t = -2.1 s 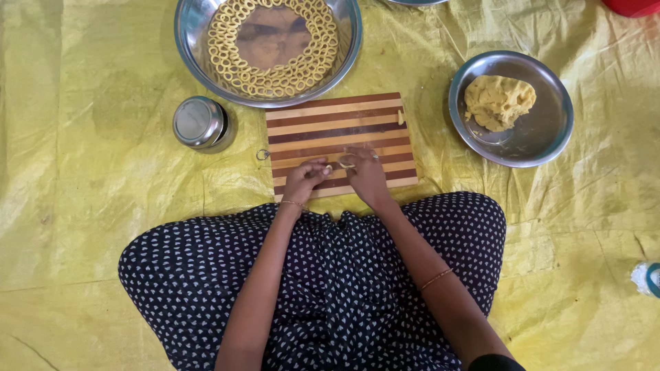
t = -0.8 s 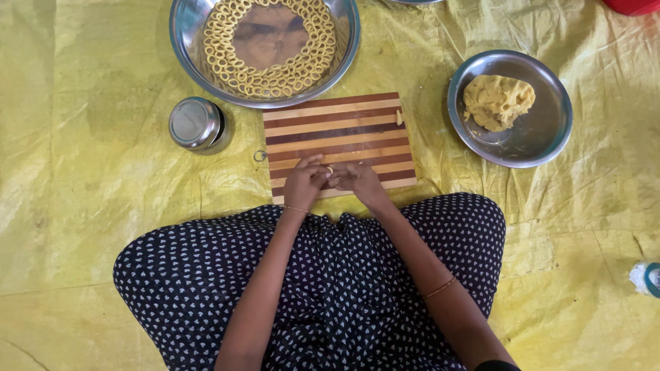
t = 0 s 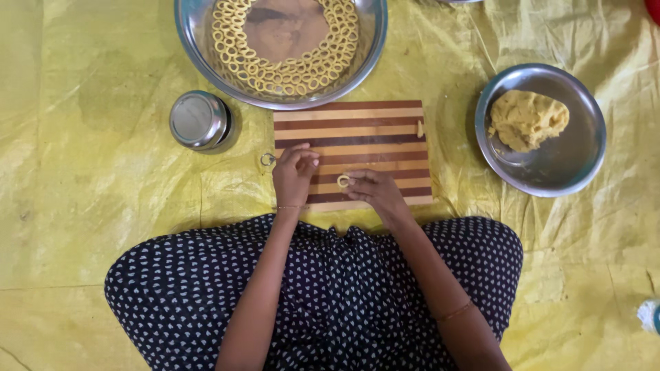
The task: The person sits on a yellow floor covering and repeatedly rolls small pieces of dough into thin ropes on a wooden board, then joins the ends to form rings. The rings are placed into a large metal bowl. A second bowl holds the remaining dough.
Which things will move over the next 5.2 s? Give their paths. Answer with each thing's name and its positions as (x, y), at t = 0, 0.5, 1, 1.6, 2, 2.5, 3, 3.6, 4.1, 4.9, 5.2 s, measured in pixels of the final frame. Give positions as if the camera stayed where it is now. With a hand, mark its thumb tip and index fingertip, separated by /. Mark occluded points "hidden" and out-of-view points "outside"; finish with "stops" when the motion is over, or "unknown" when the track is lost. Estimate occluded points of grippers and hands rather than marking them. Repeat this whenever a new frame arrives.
small dough ring: (343, 181) (318, 93) (279, 48) hidden hidden hidden hidden hidden hidden hidden hidden
thin dough rope: hidden (360, 181) (360, 181) (360, 181) (360, 181) (360, 181) (360, 181) (353, 179) (365, 168) (373, 167) (367, 172)
right hand: (352, 181)/(349, 175) (327, 92)/(327, 91) (288, 44)/(276, 40) (296, 59)/(279, 55) (298, 56)/(283, 50) (362, 148)/(357, 137) (418, 136)/(427, 128) (358, 185)/(352, 176) (367, 171)/(368, 159) (375, 166)/(376, 161) (374, 172)/(366, 164)

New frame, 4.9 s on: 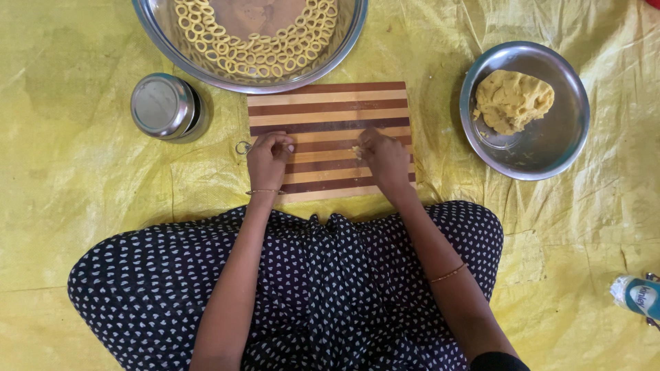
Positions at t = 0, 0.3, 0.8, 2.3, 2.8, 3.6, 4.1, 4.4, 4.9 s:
left hand: (291, 145)/(291, 142) (290, 145)/(291, 141) (290, 146)/(290, 142) (328, 184)/(297, 130) stops
right hand: (360, 150)/(360, 144) (359, 156)/(351, 148) (368, 148)/(359, 141) (331, 138)/(352, 110) (373, 156)/(374, 148) (355, 173)/(360, 155) (367, 104)/(388, 80) (322, 146)/(336, 112) (349, 85)/(368, 54)

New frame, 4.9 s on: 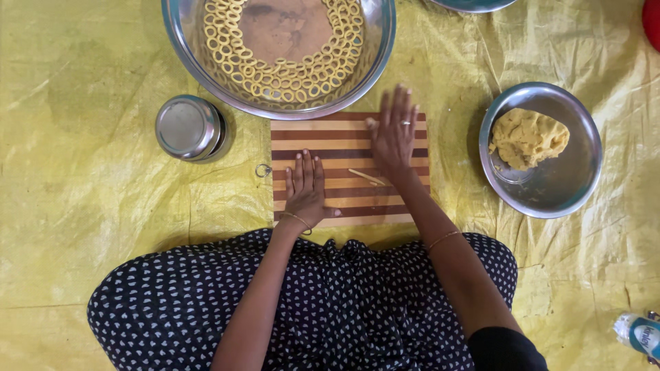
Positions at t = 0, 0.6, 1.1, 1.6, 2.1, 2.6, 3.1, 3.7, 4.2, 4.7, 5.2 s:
thin dough rope: (368, 178) (354, 197) (356, 169) (357, 142) (348, 179) (353, 156) (349, 165) (357, 169) (363, 171) (357, 197) (355, 167)
left hand: (342, 213)/(314, 157) (343, 216)/(314, 159) (344, 219)/(316, 159) (336, 221)/(314, 156) stops
right hand: (366, 119)/(386, 91) (348, 165)/(361, 132) (335, 194)/(351, 164) (358, 90)/(382, 65) (358, 163)/(375, 135) (368, 119)/(392, 98) (354, 144)/(371, 114) (334, 158)/(352, 129) (336, 129)/(354, 102) (373, 172)/(394, 147) (367, 111)/(387, 87)

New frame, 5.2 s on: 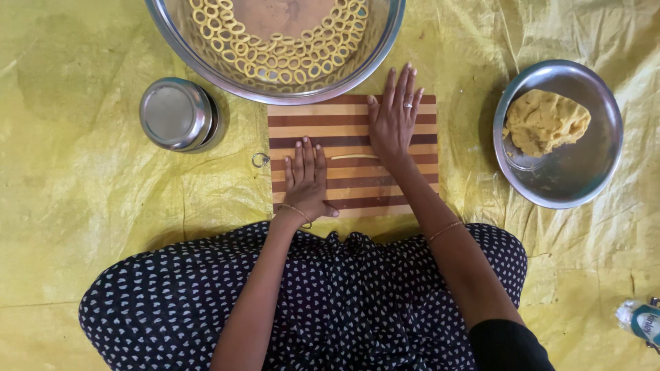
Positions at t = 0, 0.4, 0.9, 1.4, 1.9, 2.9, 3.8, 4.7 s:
thin dough rope: (358, 157) (357, 184) (358, 162) (342, 186) (344, 184) (349, 180) (350, 164) (351, 175)
left hand: (341, 215)/(316, 146) (341, 215)/(316, 145) (341, 214)/(317, 144) (342, 210)/(316, 144) (302, 146)/(299, 134) (312, 145)/(311, 137) (332, 181)/(337, 174) (336, 171)/(338, 163)
right hand: (372, 97)/(394, 70) (376, 150)/(394, 122) (351, 106)/(374, 78) (343, 162)/(359, 130) (319, 127)/(339, 95) (363, 180)/(362, 175) (365, 173)/(360, 163) (359, 179)/(351, 169)

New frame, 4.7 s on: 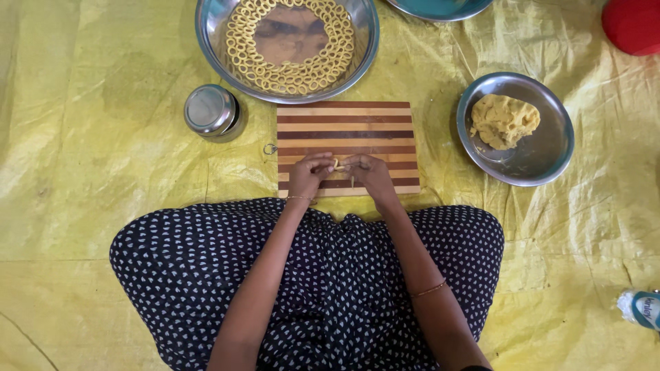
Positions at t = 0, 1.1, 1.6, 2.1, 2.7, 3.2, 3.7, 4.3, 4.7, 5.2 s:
left hand: (333, 168)/(335, 161) (325, 163)/(325, 161) (320, 159)/(321, 155) (323, 156)/(327, 153) (324, 161)/(325, 158) (320, 156)/(325, 155) (320, 156)/(326, 155) (320, 158)/(324, 157) (322, 162)/(324, 158) (328, 165)/(326, 160)
right hand: (350, 170)/(344, 163) (354, 161)/(348, 156) (345, 166)/(340, 155) (345, 165)/(341, 155) (345, 165)/(340, 156) (345, 165)/(340, 155) (345, 166)/(339, 156) (343, 167)/(338, 157) (342, 167)/(340, 159) (335, 168)/(330, 161)

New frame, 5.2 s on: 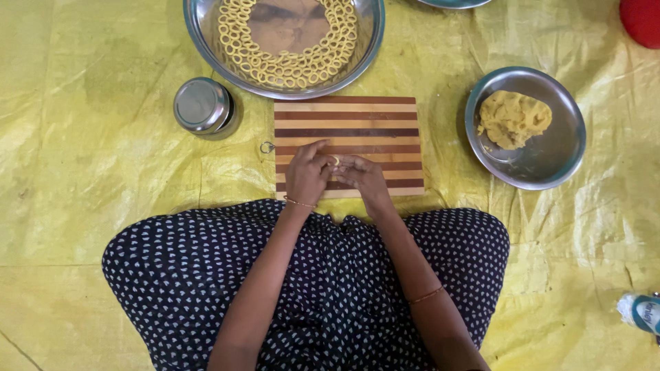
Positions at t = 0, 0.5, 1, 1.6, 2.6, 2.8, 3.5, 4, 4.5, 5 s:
small dough ring: (335, 162) (335, 156) (339, 123) (278, 48) hidden hidden hidden hidden hidden hidden
left hand: (335, 164)/(334, 159) (333, 159)/(333, 155) (317, 146)/(319, 139) (314, 145)/(316, 135) (323, 160)/(328, 152) (325, 171)/(331, 163) (327, 172)/(329, 167) stops
right hand: (342, 168)/(337, 160) (343, 160)/(337, 156) (347, 127)/(341, 123) (285, 42)/(276, 40) (355, 166)/(354, 165) (358, 186)/(357, 176) (354, 179)/(352, 173) (357, 176)/(355, 170) (358, 175)/(357, 169) (349, 169)/(350, 163)

